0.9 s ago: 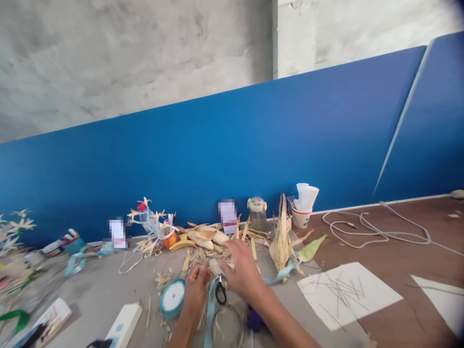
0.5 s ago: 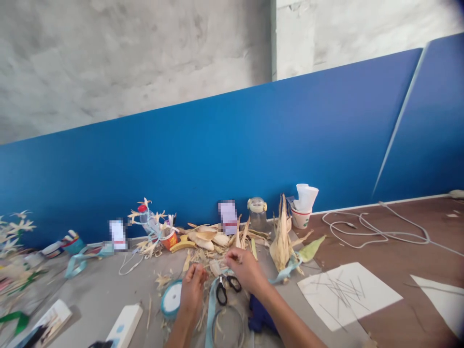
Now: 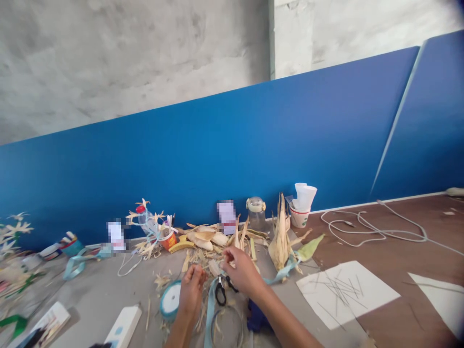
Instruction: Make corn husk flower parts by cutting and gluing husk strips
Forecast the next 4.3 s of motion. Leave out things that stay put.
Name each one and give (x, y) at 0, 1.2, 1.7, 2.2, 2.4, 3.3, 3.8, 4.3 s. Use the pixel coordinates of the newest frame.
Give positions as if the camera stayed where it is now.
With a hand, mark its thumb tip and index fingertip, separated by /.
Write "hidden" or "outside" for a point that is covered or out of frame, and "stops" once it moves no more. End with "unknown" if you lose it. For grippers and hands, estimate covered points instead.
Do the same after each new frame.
thin corn husk strip: (199, 270) (210, 270) (215, 270) (216, 270) (214, 272) (217, 273) (215, 272) (208, 270)
left hand: (201, 265)/(200, 275) (209, 269)/(209, 281) (212, 269)/(213, 278) (213, 269)/(214, 274) (207, 267)/(211, 274) (219, 278)/(215, 280) (218, 274)/(215, 278) (205, 268)/(202, 270)
right hand: (225, 263)/(222, 256) (216, 269)/(215, 278) (219, 265)/(217, 280) (221, 263)/(219, 278) (220, 265)/(218, 279) (219, 266)/(220, 279) (217, 270)/(221, 284) (213, 268)/(211, 268)

